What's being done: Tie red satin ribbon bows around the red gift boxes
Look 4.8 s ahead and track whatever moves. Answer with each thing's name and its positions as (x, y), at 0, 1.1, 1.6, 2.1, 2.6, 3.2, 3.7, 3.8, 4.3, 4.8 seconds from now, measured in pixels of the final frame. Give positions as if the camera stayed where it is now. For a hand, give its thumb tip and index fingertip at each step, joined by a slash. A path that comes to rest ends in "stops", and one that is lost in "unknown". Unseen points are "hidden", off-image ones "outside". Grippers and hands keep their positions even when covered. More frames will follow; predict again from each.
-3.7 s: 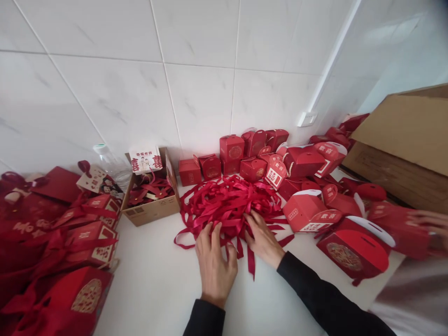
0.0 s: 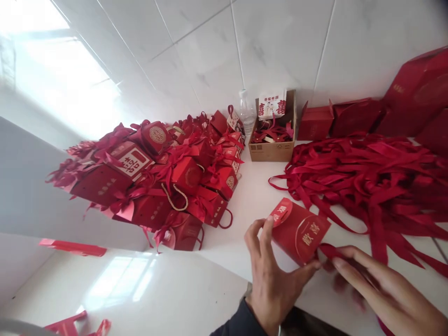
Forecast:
small red gift box with gold characters: (298, 231) (300, 233) (294, 234) (292, 234) (293, 234) (297, 235) (298, 234) (298, 234) (300, 227) (303, 223)
red satin ribbon: hidden (330, 234) (314, 232) (304, 231) (304, 231) (275, 221) (288, 227) (289, 228) (285, 218) (291, 219)
left hand: (310, 258)/(270, 218) (296, 232)/(306, 233) (284, 233)/(277, 213) (271, 226)/(267, 214) (271, 226)/(267, 215) (246, 210)/(249, 216) (246, 233)/(256, 244) (256, 238)/(261, 238) (252, 208)/(261, 209) (268, 200)/(278, 207)

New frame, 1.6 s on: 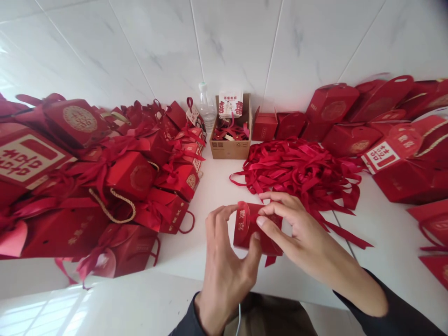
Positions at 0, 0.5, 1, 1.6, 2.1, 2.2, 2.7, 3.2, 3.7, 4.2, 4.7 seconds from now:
small red gift box with gold characters: (256, 229) (254, 229) (255, 229) (259, 229) (258, 228) (258, 228) (261, 222) (263, 218) (267, 218) (266, 219) (267, 223)
red satin ribbon: (272, 224) (263, 224) (264, 224) (239, 219) (250, 223) (250, 223) (248, 215) (254, 216) (254, 206) (250, 211) (245, 220)
left hand: (247, 230)/(241, 211) (235, 225)/(231, 213) (236, 225)/(232, 214) (211, 212)/(214, 218) (210, 237)/(221, 246) (221, 239)/(226, 237) (216, 210)/(225, 209) (232, 200)/(242, 205) (264, 206)/(272, 225) (260, 218)/(275, 214) (257, 221)/(264, 213)
right hand: (260, 216)/(258, 221) (251, 216)/(250, 224) (251, 217)/(251, 225) (276, 207)/(269, 202) (293, 235)/(290, 254) (290, 225)/(289, 247) (305, 206)/(295, 211) (295, 203)/(291, 218) (270, 207)/(260, 198) (283, 204)/(266, 207) (273, 209)/(272, 216)

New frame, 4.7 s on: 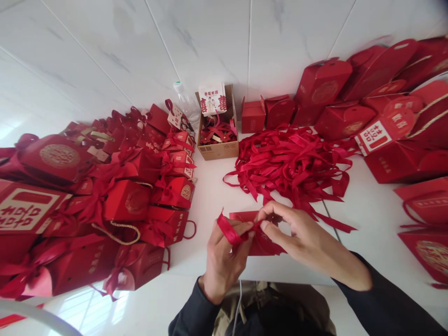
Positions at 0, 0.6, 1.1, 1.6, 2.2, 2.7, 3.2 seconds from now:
red satin ribbon: (237, 233) (250, 232) (250, 233) (249, 229) (250, 218) (250, 232) (250, 234)
left hand: (248, 232)/(252, 227) (242, 236)/(246, 230) (223, 235)/(222, 218) (221, 206)/(224, 193) (227, 181)/(239, 165) (214, 233)/(206, 213) (227, 240)/(233, 243)
right hand: (260, 222)/(261, 227) (281, 222)/(280, 228) (292, 215)/(290, 217) unknown

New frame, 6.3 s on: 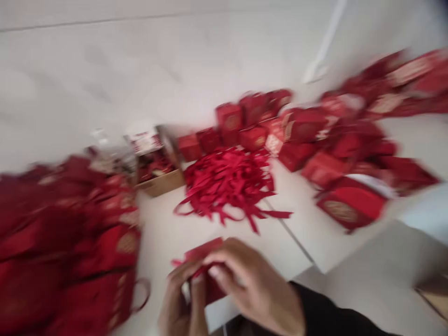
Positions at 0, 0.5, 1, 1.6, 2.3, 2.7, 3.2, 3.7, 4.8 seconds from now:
small red gift box with gold characters: (206, 269) (201, 281) (202, 280) (200, 284) (207, 303) (209, 296) (210, 294) (211, 294) (214, 293)
red satin ribbon: (199, 269) (196, 278) (197, 276) (198, 280) (205, 289) (201, 275) (199, 275) (203, 272) (195, 273)
left hand: (193, 278)/(194, 271) (196, 281)/(195, 268) (191, 277)/(198, 262) (194, 280)/(203, 278) (214, 285)/(222, 276) (203, 271)/(214, 299) (196, 273)/(211, 280) (196, 274)/(205, 267) (198, 275)/(194, 258)
right hand: (208, 269)/(197, 265) (207, 271)/(197, 274) (218, 267)/(206, 264) (216, 275)/(207, 277) (203, 281)/(191, 276) (208, 264)/(198, 256) (214, 270)/(206, 266) (216, 266)/(215, 267) (208, 269)/(205, 263)

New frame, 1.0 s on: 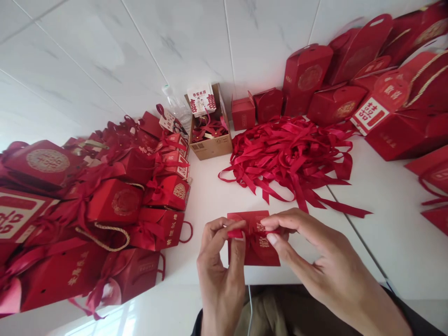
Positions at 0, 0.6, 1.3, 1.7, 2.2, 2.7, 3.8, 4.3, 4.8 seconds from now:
small red gift box with gold characters: (253, 239) (252, 241) (257, 260) (260, 255) (259, 253) (260, 254) stops
red satin ribbon: (249, 233) (250, 236) (257, 247) (253, 233) (249, 233) (253, 232) (245, 229) (247, 235) (250, 239)
left hand: (239, 232)/(247, 222) (244, 235)/(251, 238) (265, 248)/(271, 243) (254, 231)/(261, 259) (247, 231)/(259, 242) (247, 232)/(253, 229) (248, 233)/(242, 217) (248, 231)/(240, 215) (248, 235)/(246, 221)
right hand: (273, 234)/(261, 226) (271, 241)/(262, 238) (258, 240)/(243, 231) (262, 227)/(250, 217) (264, 235)/(256, 228) (267, 232)/(266, 233) (260, 232)/(254, 225) (261, 234)/(252, 230) (266, 228)/(251, 222)

